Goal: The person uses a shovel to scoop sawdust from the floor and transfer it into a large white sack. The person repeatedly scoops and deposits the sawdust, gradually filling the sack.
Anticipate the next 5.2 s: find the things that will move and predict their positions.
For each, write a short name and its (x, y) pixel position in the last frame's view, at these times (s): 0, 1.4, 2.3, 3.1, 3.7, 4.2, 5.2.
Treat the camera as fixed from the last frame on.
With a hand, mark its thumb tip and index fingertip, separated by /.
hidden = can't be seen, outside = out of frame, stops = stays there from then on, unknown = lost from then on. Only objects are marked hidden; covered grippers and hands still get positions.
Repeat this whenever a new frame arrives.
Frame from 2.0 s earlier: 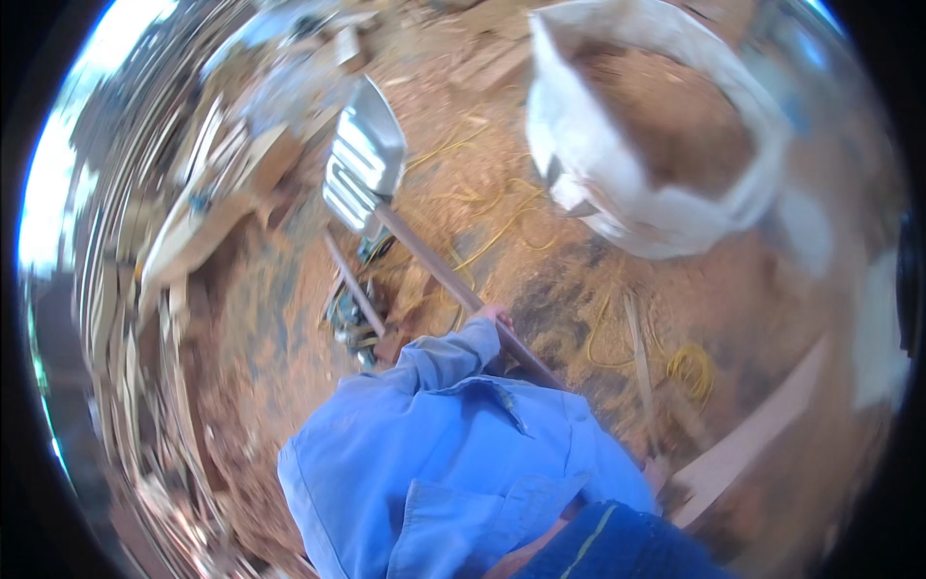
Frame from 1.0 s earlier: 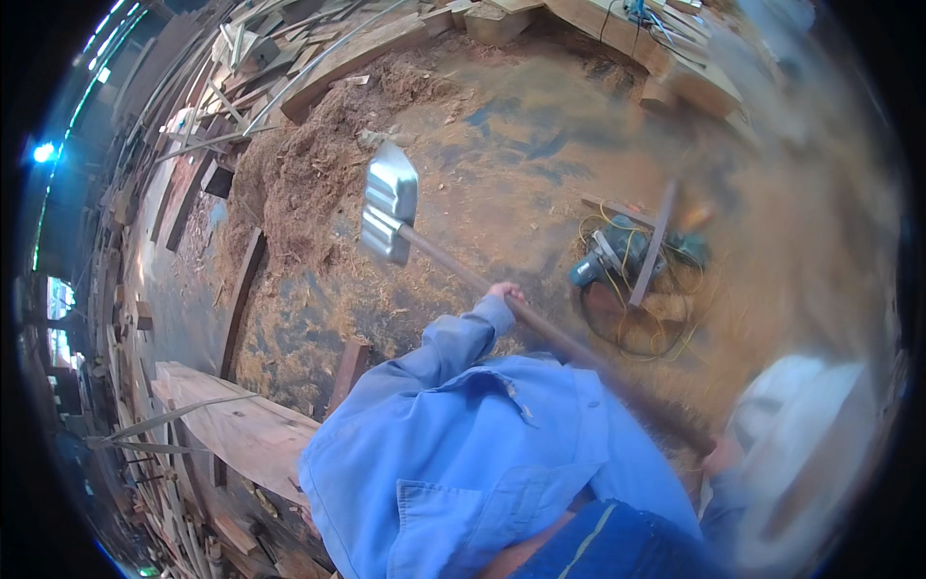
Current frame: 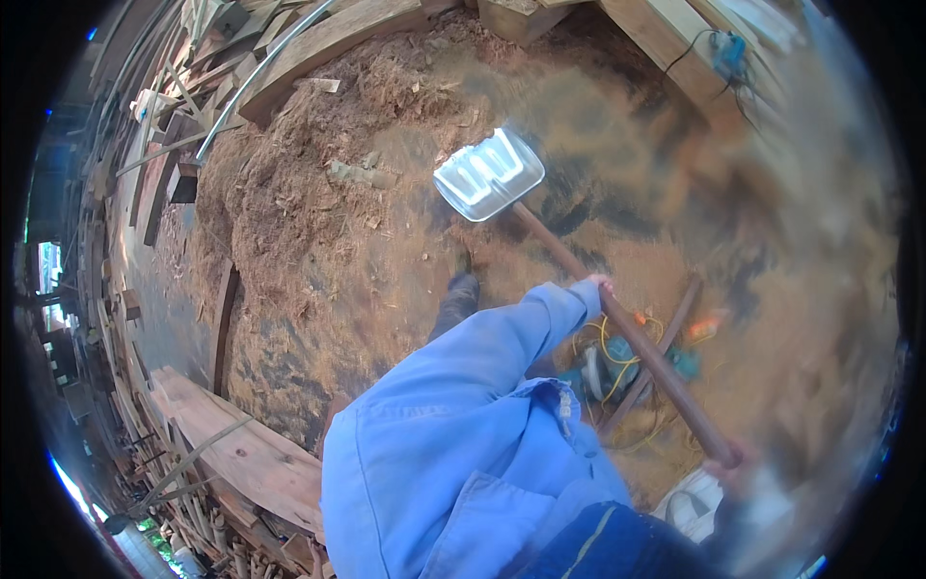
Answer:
metal shovel with wooden handle: (564, 258) (402, 143) (406, 152) (401, 208) (322, 404) (267, 258) (245, 131)
left hand: (604, 277)/(604, 281) (422, 168)/(418, 171) (427, 179)/(424, 180) (430, 249)/(425, 252) (372, 357)/(373, 361) (280, 280)/(295, 286) (264, 153)/(265, 150)
right hand: (706, 467)/(723, 446) (438, 306)/(452, 287) (473, 328)/(485, 317) (456, 459)/(472, 450) (310, 545)/(321, 548) (203, 383)/(208, 389) (215, 116)/(215, 123)

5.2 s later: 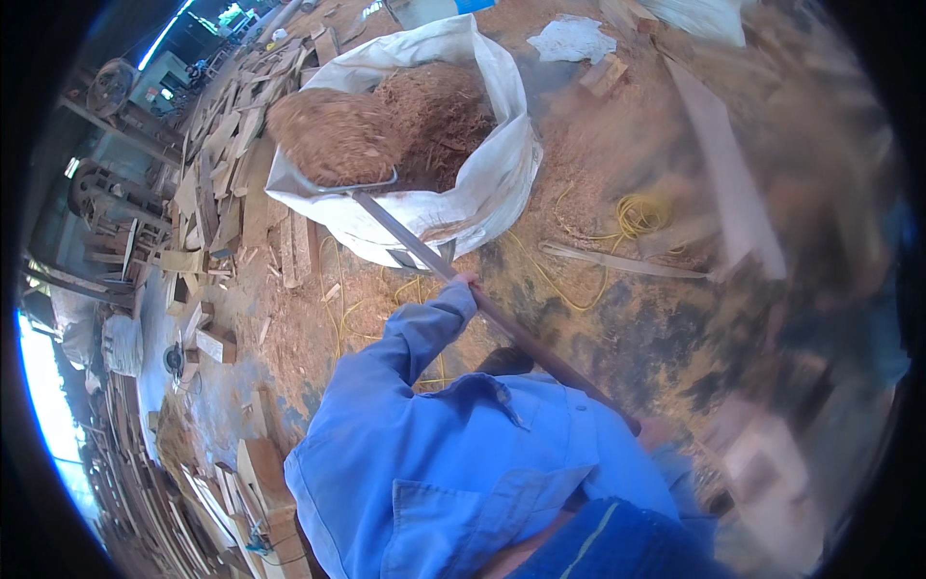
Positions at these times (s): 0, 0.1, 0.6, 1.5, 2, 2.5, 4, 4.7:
metal shovel with wooden handle: (427, 256) (431, 269) (391, 277) (487, 520) outside outside outside outside
left hand: (473, 274)/(474, 280) (485, 300)/(486, 307) (479, 322)/(479, 329) (521, 436)/(526, 439) (497, 564)/(504, 560) outside outside outside
right hand: (625, 436)/(628, 420) (615, 468)/(619, 452) (628, 445)/(631, 431) (629, 231)/(618, 227) (426, 557)/(419, 557) outside outside outside

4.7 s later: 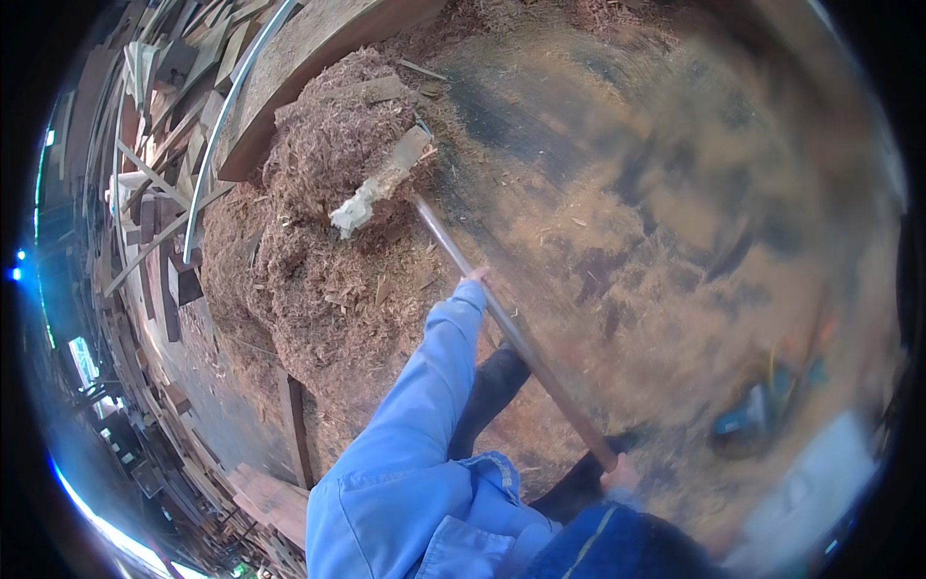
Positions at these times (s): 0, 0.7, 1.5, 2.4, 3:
metal shovel with wooden handle: (463, 265) (542, 392) (704, 522) (814, 516) hidden
left hand: (488, 266)/(486, 276) (562, 391)/(556, 398) (706, 454)/(697, 463) (811, 495)/(807, 498) (833, 512)/(833, 510)
right hand: (610, 469)/(617, 463) (634, 568)/(644, 560) outside outside (751, 577)/(751, 576)

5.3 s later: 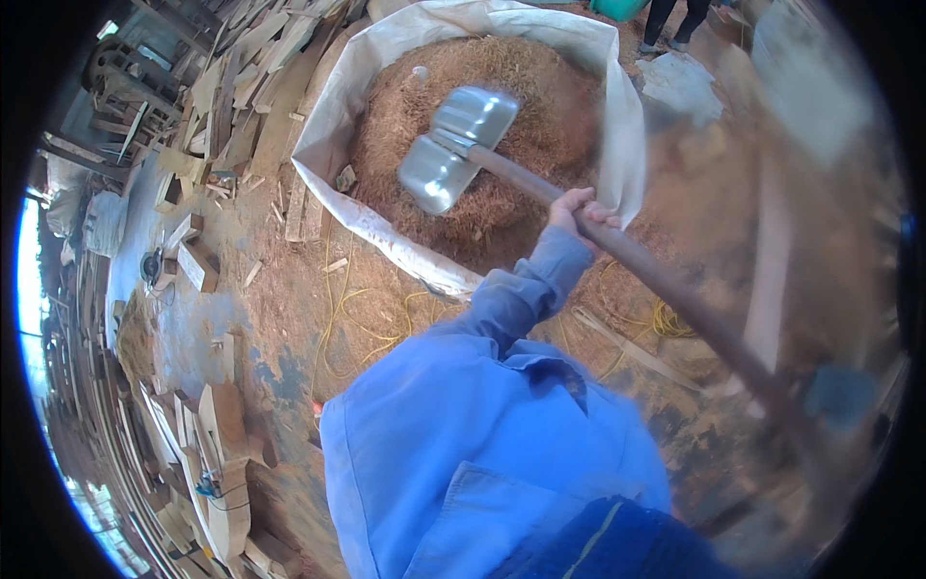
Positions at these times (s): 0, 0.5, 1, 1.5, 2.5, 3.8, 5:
metal shovel with wooden handle: (543, 190) (492, 148) (518, 125) (506, 175) (531, 239) (663, 443) outside
left hand: (589, 190)/(580, 205) (531, 159)/(522, 167) (509, 101)/(504, 107) (536, 203)/(528, 205) (553, 270)/(544, 274) (652, 470)/(649, 468) outside
right hand: (829, 498)/(842, 487) (759, 464)/(774, 448) (631, 421)/(642, 417) (586, 503)/(595, 500) (518, 559)/(521, 558) (439, 564)/(443, 571) (369, 532)/(363, 534)

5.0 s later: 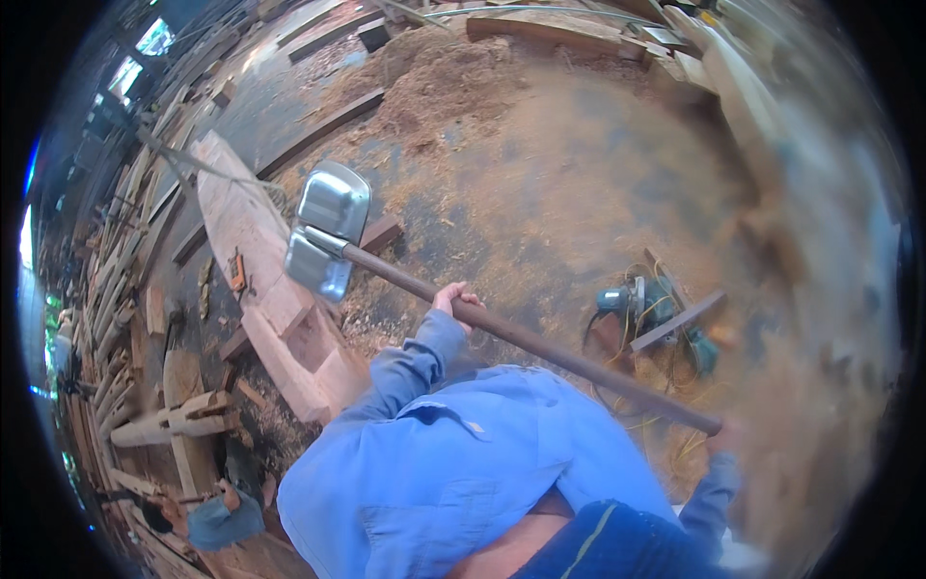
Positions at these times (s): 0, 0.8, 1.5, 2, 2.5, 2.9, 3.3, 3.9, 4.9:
metal shovel with wooden handle: (424, 291) (556, 149) (544, 106) (521, 63) (513, 83) (508, 95) (511, 101) (511, 126) (571, 259)
left hand: (463, 283)/(458, 291) (591, 196)/(588, 198) (557, 148)/(556, 150) (525, 94)/(525, 95) (524, 91)/(522, 95) (513, 97)/(509, 98) (519, 108)/(515, 108) (512, 127)/(508, 132) (588, 257)/(579, 254)
right hand: (716, 429)/(720, 420) (693, 182)/(689, 160) (602, 137)/(607, 140) (549, 66)/(554, 75) (563, 119)/(572, 120) (563, 155)/(568, 151) (566, 177)/(573, 173) (518, 237)/(527, 238) (423, 421)/(435, 428)

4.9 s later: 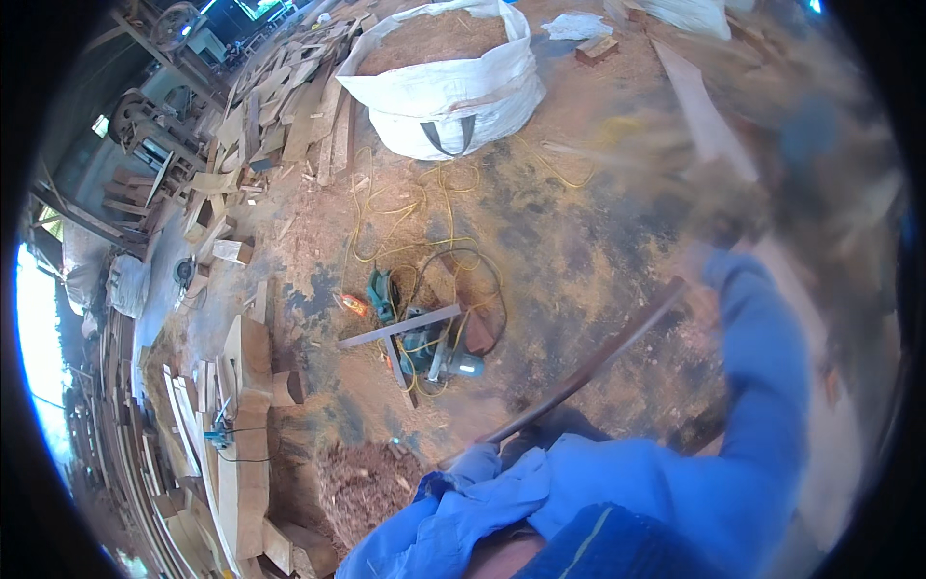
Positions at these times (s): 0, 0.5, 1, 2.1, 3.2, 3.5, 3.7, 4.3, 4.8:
metal shovel with wooden handle: (506, 430) (500, 296) (459, 135) (421, 72) (542, 262) (583, 309) (581, 338) (584, 461) (599, 571)
left hand: (480, 429)/(489, 434) (484, 302)/(492, 310) (460, 148)/(456, 152) (448, 70)/(447, 73) (529, 298)/(535, 297) (545, 350)/(551, 343) (533, 340)/(540, 333) (552, 428)/(557, 420) (575, 540)/(582, 537)
right hand: (690, 284)/(679, 276) (732, 253)/(727, 243) (685, 195)/(685, 189) (579, 152)/(578, 152) (496, 73)/(491, 75) (468, 99)/(473, 95) (494, 159)/(489, 169) (547, 323)/(545, 335) (611, 516)/(608, 514)

